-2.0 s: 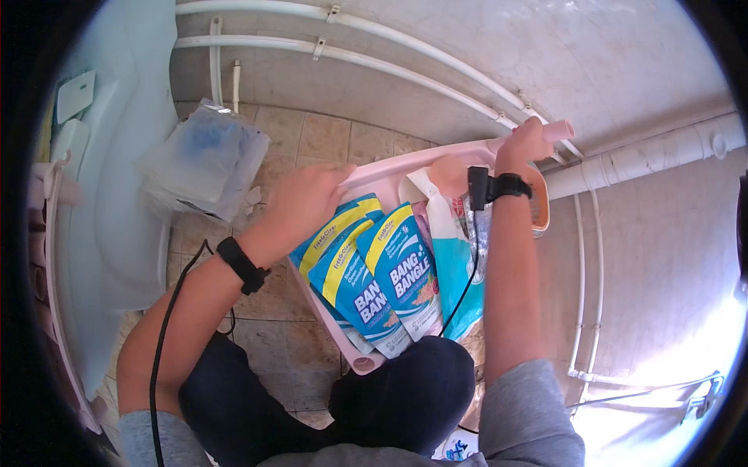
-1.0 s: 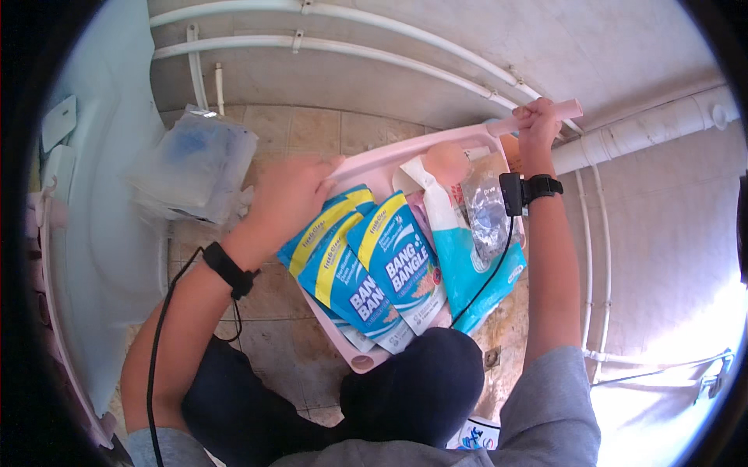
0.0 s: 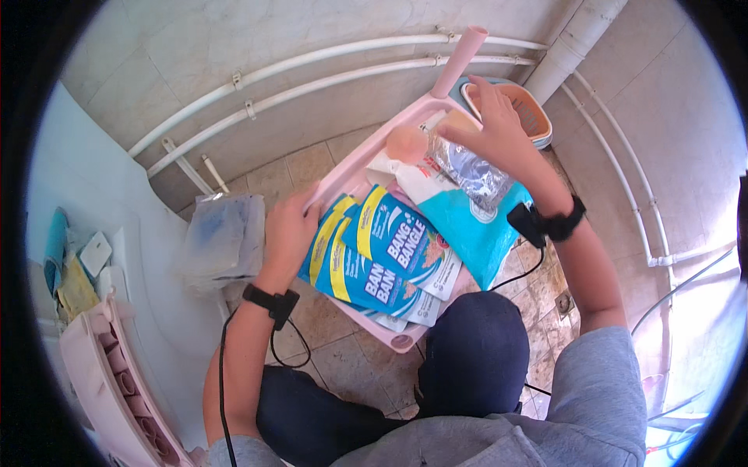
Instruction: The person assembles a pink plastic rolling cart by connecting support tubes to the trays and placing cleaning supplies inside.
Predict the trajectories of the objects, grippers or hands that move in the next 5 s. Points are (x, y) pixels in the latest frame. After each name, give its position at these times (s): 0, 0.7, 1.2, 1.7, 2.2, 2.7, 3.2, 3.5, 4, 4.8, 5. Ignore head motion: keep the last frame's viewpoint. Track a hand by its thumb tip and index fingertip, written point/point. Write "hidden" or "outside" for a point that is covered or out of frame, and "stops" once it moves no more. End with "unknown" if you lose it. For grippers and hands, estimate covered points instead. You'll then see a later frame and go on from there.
pink plastic support tube: (459, 62) (459, 62) (459, 62) (459, 62) (418, 49) (416, 43) outside outside (102, 406) (117, 419) (117, 419)
left hand: (320, 200)/(317, 182) (298, 211)/(292, 194) unknown
right hand: (449, 120)/(472, 78) (496, 283)/(488, 289) (549, 208)/(549, 232) (532, 159)/(525, 171) (377, 114)/(392, 107) (384, 114)/(391, 108) (405, 85)/(422, 84) outside/(344, 17) (131, 411)/(138, 377) unknown

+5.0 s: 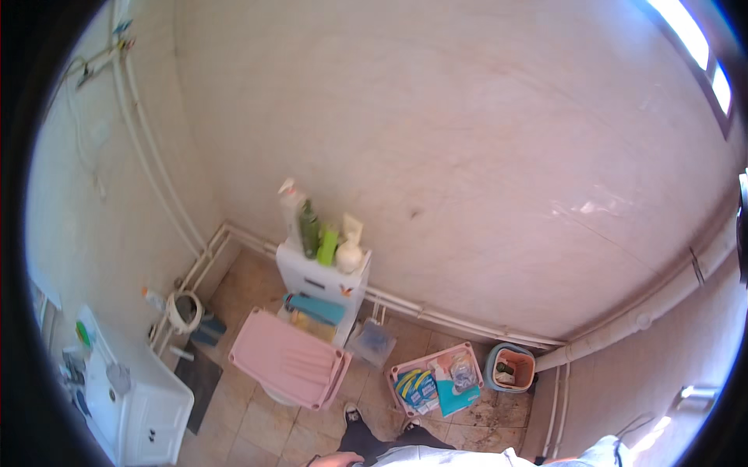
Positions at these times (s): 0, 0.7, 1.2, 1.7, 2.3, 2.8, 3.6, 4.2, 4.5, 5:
round peach sponge: (445, 361) (445, 361) (445, 361) (445, 361) (445, 361) (446, 360) (457, 369) (454, 374) stops
left hand: outside/(366, 464) (392, 443)/(390, 439) (360, 459)/(355, 457) (371, 453)/(371, 456) (418, 375)/(417, 372) (441, 365)/(436, 359) (454, 373)/(451, 364) (443, 378)/(430, 373) (439, 378)/(429, 374) (442, 379)/(440, 378)
right hand: (463, 448)/(457, 448) (456, 423)/(449, 415) outside/(433, 462) outside (471, 406)/(469, 410) (466, 380)/(475, 376) (462, 383)/(473, 377) (463, 380)/(467, 380) (463, 383)/(467, 379) (464, 387)/(466, 381)

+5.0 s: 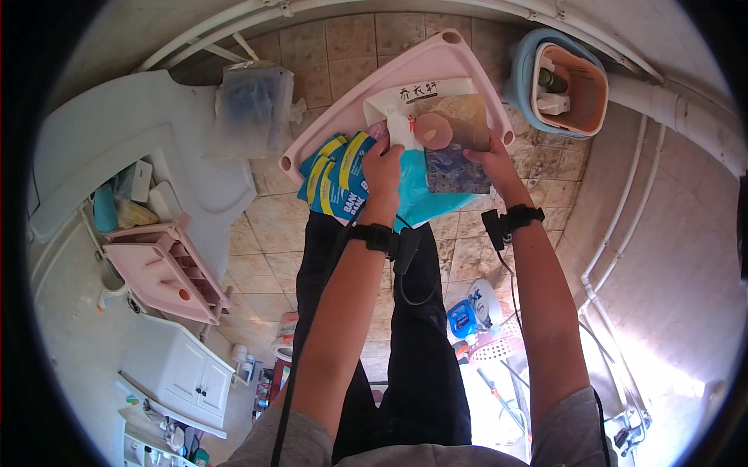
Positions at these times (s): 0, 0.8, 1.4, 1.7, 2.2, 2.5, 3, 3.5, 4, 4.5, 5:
teal and white bag with shiny pouch: (429, 149) (446, 161) (463, 161) (471, 166) (372, 187) (186, 272) (175, 325) (167, 290) (158, 295) (166, 290) (166, 290)
round peach sponge: (432, 131) (454, 145) (462, 150) (479, 154) (388, 177) (178, 264) (171, 330) (161, 289) (152, 293) (158, 293) (158, 293)
left hand: (402, 143)/(401, 133) (410, 156)/(407, 149) (424, 158)/(421, 149) (438, 164)/(438, 152) (322, 214)/(329, 197) (182, 302)/(179, 287) (182, 340)/(180, 334) (171, 302)/(170, 295) (163, 306)/(159, 309) (173, 310)/(165, 308) (347, 206)/(320, 202)
right hand: (464, 150)/(469, 125) (486, 169)/(490, 139) (501, 166)/(505, 145) (513, 170)/(519, 148) (451, 179)/(455, 138) (213, 240)/(199, 196) (161, 311)/(151, 300) (152, 276)/(144, 261) (158, 279)/(135, 269) (166, 277)/(156, 274) (425, 162)/(430, 144)

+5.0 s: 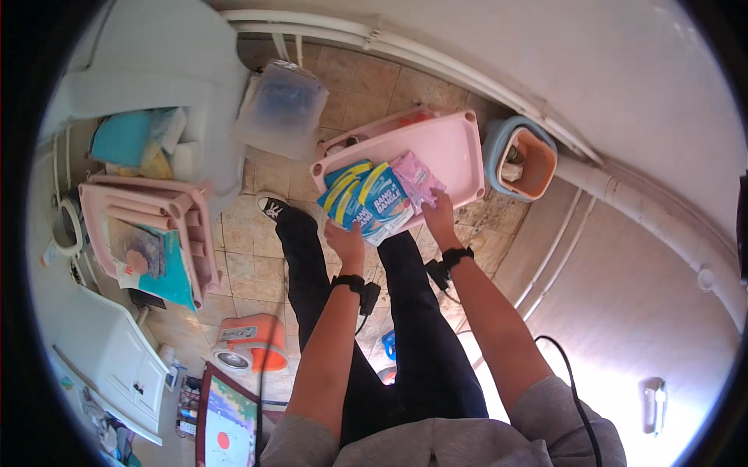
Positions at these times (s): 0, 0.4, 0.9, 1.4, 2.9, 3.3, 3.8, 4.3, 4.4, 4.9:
stack of blue Bang Bangle packets: (365, 200) (373, 197) (362, 201) (372, 198) (384, 185) (382, 186) (257, 246) (127, 302) (128, 287) (135, 252)
small pink packet: (416, 179) (411, 181) (400, 191) (405, 193) (416, 202) (427, 211) (321, 253) (139, 274) (136, 258) (152, 224)
left hand: (351, 220)/(328, 212) (357, 211)/(334, 203) (347, 214)/(329, 216) (362, 212)/(344, 203) (386, 195)/(369, 182) (391, 204)/(369, 189) (281, 254)/(257, 238) (140, 301)/(136, 292) (137, 286)/(136, 279) (146, 260)/(145, 259)
right hand: (424, 200)/(429, 187) (411, 188)/(424, 164) (395, 201)/(409, 176) (397, 199)/(407, 181) (410, 198)/(410, 183) (420, 203)/(423, 185) (319, 245)/(318, 212) (146, 277)/(139, 248) (141, 262)/(137, 236) (157, 225)/(156, 204)

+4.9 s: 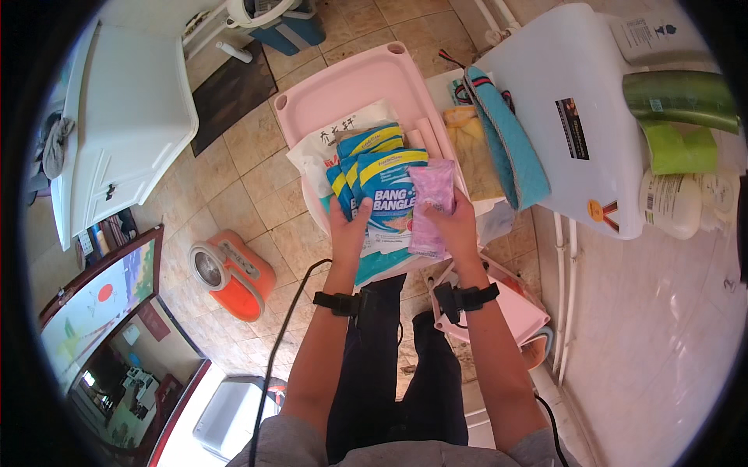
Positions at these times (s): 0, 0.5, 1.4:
stack of blue Bang Bangle packets: (381, 187) (379, 185) (338, 125)
small pink packet: (431, 205) (424, 212) (382, 204)
left hand: (366, 198)/(352, 184) (363, 185)/(355, 169) (311, 97)/(299, 86)
right hand: (422, 204)/(432, 186) (411, 204)/(421, 185) (378, 194)/(390, 182)

